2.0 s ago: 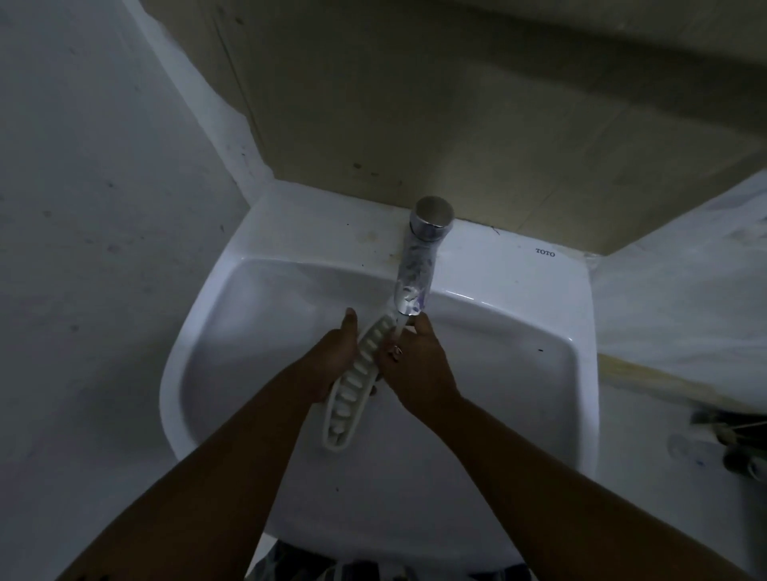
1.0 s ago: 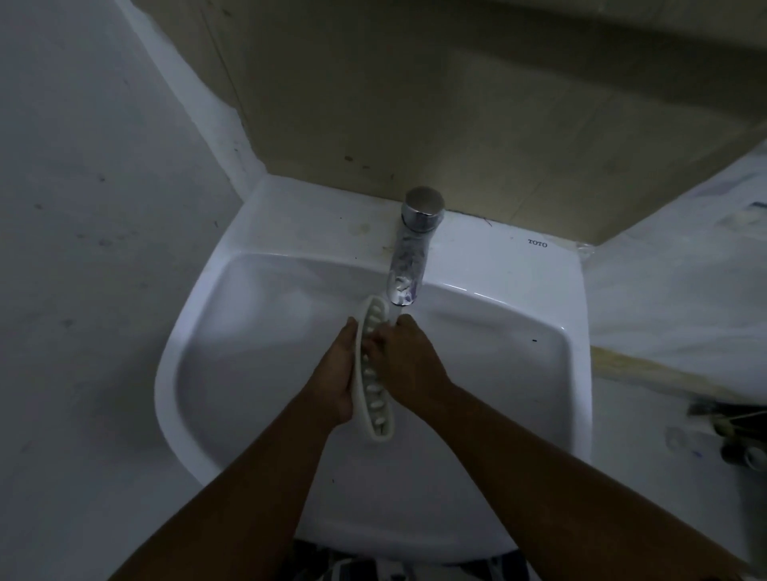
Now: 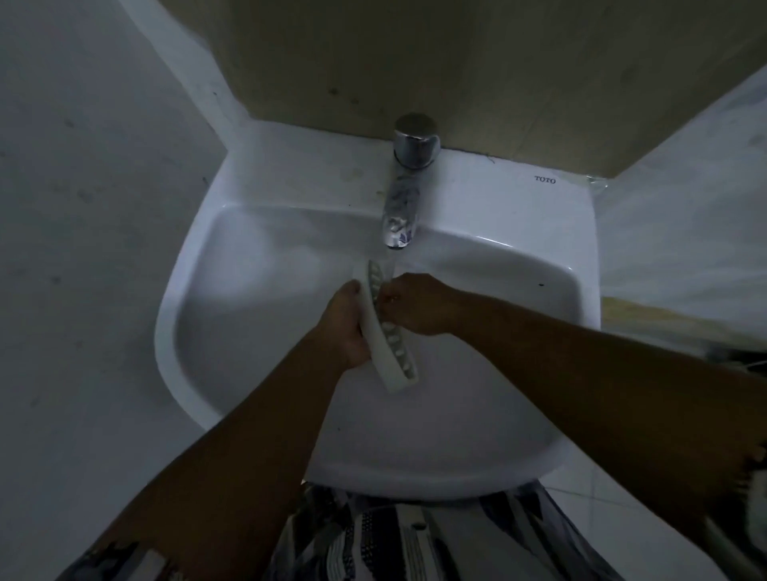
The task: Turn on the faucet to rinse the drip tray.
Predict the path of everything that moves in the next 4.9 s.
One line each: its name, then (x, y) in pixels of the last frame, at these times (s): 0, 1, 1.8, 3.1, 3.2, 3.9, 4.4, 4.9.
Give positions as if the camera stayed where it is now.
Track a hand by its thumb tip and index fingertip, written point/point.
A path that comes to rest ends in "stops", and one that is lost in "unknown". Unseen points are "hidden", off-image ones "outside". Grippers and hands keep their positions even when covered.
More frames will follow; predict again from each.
white slotted drip tray: (383, 328) (370, 301) (358, 277) (344, 263) (345, 265) (385, 293) (388, 292) (371, 298)
left hand: (359, 283)/(394, 292) (322, 274)/(367, 272) (328, 260)/(350, 266) (334, 245)/(327, 239) (337, 247)/(330, 243) (343, 239)/(380, 256) (372, 247)/(394, 266) (332, 254)/(356, 265)
right hand: (378, 301)/(385, 305) (366, 284)/(386, 284) (391, 255)/(383, 248) (394, 278)/(400, 292) (397, 282)/(405, 288) (399, 262)/(394, 310) (386, 265)/(401, 285) (385, 298)/(401, 319)

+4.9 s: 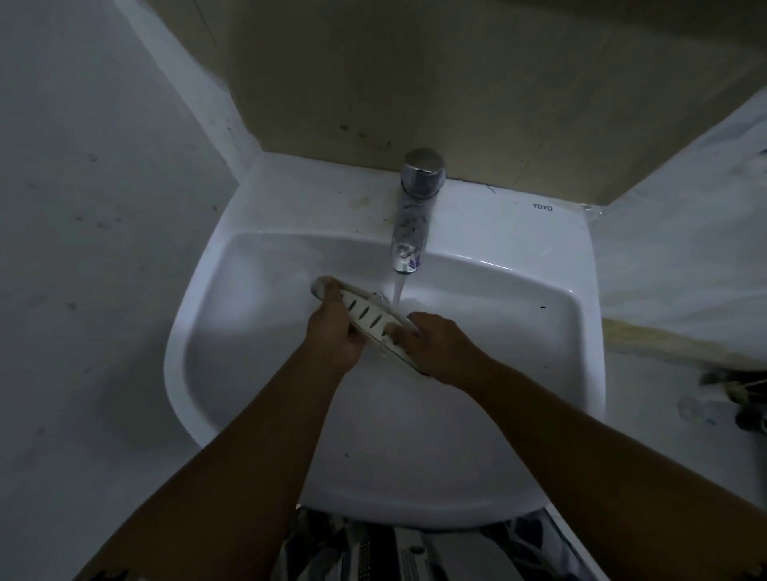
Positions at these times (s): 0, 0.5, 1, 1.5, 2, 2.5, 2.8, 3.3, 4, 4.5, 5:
white slotted drip tray: (375, 322) (378, 329) (395, 351) (388, 372) (385, 370) (381, 336) (392, 335) (384, 336) (390, 337) (386, 328) (363, 301)
left hand: (336, 279)/(359, 290) (345, 277)/(366, 293) (354, 276)/(394, 302) (355, 301)/(395, 319) (373, 309)/(399, 318) (340, 271)/(371, 288) (362, 270)/(384, 300) (350, 267)/(370, 299) (358, 269)/(380, 294) (325, 270)/(367, 286) (294, 275)/(328, 265)
right hand: (389, 322)/(405, 342) (396, 372)/(375, 336) (379, 317)/(407, 356) (379, 308)/(377, 311) (373, 317)/(366, 312) (386, 310)/(391, 342) (387, 298)/(389, 341) (391, 340)/(374, 336) (381, 301)/(386, 294) (383, 294)/(418, 337) (421, 289)/(412, 301)

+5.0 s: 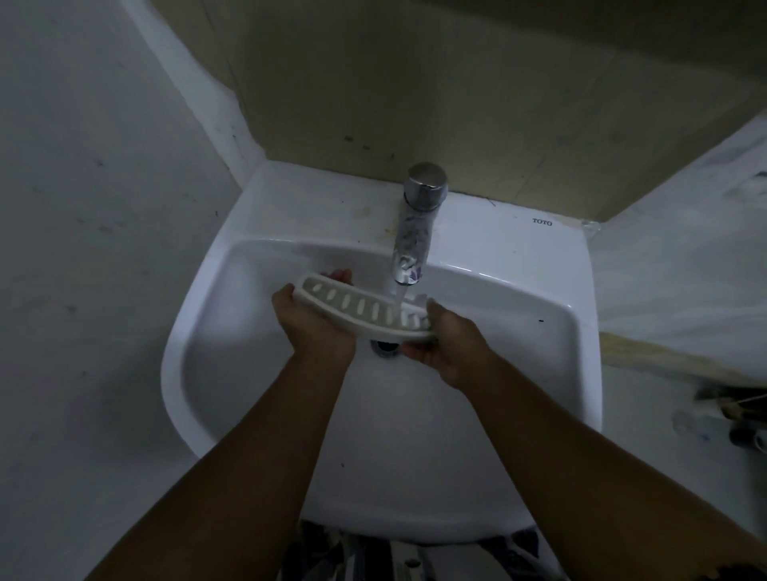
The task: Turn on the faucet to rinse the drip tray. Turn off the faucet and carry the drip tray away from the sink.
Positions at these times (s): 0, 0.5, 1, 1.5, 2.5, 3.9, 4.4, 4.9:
white slotted drip tray: (363, 309) (352, 306) (362, 307) (417, 315) (354, 307) (324, 331) (355, 315) (418, 404)
chrome faucet knob: (425, 184) (425, 184) (425, 184) (425, 184) (421, 188) (418, 203) stops
left hand: (295, 282)/(329, 272) (299, 270)/(339, 277) (271, 306)/(317, 281) (375, 315)/(387, 303) (415, 354)/(413, 293) (388, 311)/(368, 265) (322, 252)/(334, 268) (304, 307)/(312, 327)
right hand: (421, 299)/(411, 310) (388, 328)/(370, 321) (430, 299)/(421, 303) (468, 281)/(483, 308) (475, 235)/(432, 179) (383, 370)/(387, 321) (340, 394)/(368, 331) (390, 394)/(425, 406)

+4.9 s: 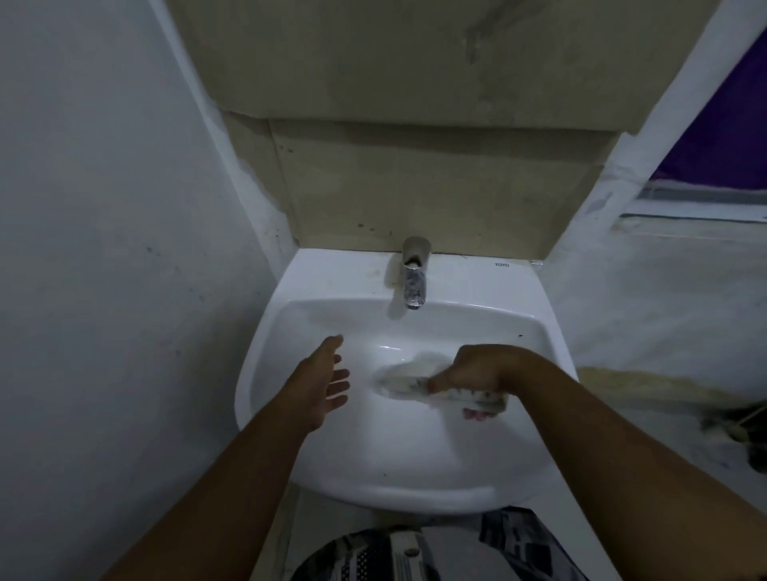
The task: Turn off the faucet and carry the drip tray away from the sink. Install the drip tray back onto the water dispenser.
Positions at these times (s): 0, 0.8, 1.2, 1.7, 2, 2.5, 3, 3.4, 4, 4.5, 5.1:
white slotted drip tray: (440, 392) (407, 361) (461, 341) (709, 346) outside outside outside outside outside outside outside
left hand: (344, 337)/(347, 359) (344, 343)/(354, 355) (413, 343)/(420, 364) (707, 354)/(693, 342) outside outside outside outside outside outside outside
right hand: (418, 382)/(446, 398) (442, 333)/(444, 351) (488, 336)/(493, 323) outside outside outside outside outside outside outside outside

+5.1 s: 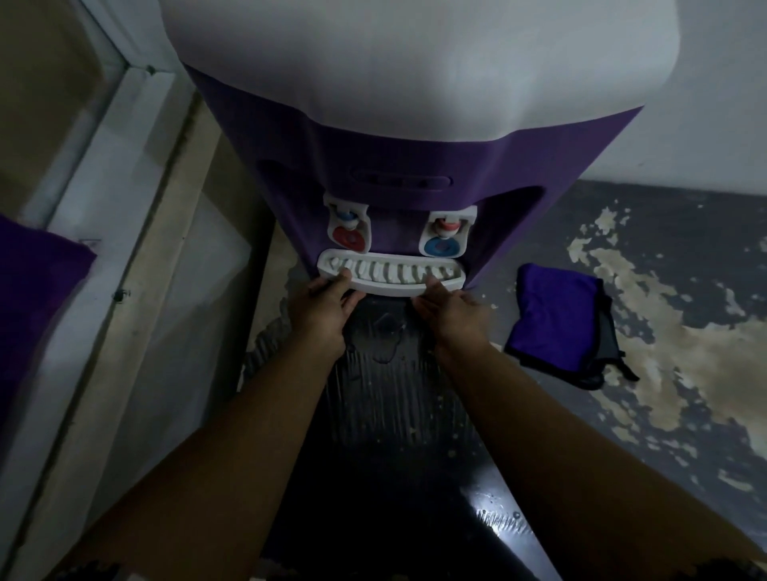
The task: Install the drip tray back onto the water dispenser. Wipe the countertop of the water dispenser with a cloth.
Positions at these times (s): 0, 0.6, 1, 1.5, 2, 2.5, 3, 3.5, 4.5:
purple cloth with black trim: (562, 322) (562, 322) (562, 322) (562, 322) (562, 322) (562, 322) (564, 315) (479, 335) (396, 343)
left hand: (351, 272)/(346, 273) (348, 259)/(337, 266) (348, 251)/(336, 261) (348, 254)/(344, 261) (356, 285)/(362, 291) (466, 391)/(461, 365) (474, 403)/(461, 357) (428, 389)/(433, 369) (429, 362)/(414, 313)
right hand: (425, 276)/(426, 289) (429, 279)/(427, 286) (443, 263)/(437, 278) (433, 263)/(433, 269) (421, 308)/(413, 314) (549, 367)/(551, 359) (532, 312)/(565, 277) (451, 337)/(476, 299) (500, 371)/(495, 357)

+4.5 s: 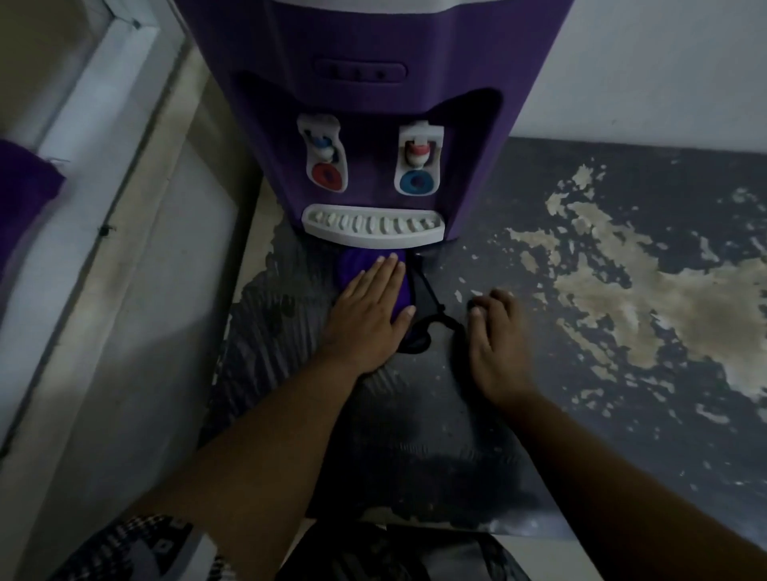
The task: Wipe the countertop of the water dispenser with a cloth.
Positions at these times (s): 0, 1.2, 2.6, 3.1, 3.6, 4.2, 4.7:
purple cloth with black trim: (379, 294) (266, 314) (360, 333) (268, 342) (393, 389) (296, 389) (294, 348)
left hand: (410, 306)/(396, 262) (297, 326)/(275, 289) (388, 349)/(378, 305) (312, 348)/(275, 316) (433, 415)/(415, 361) (329, 413)/(315, 356) (340, 362)/(310, 323)
right hand: (478, 310)/(475, 301) (427, 306)/(428, 282) (437, 309)/(429, 291) (438, 305)/(430, 289) (443, 302)/(430, 290) (433, 311)/(429, 292) (431, 311)/(428, 292)

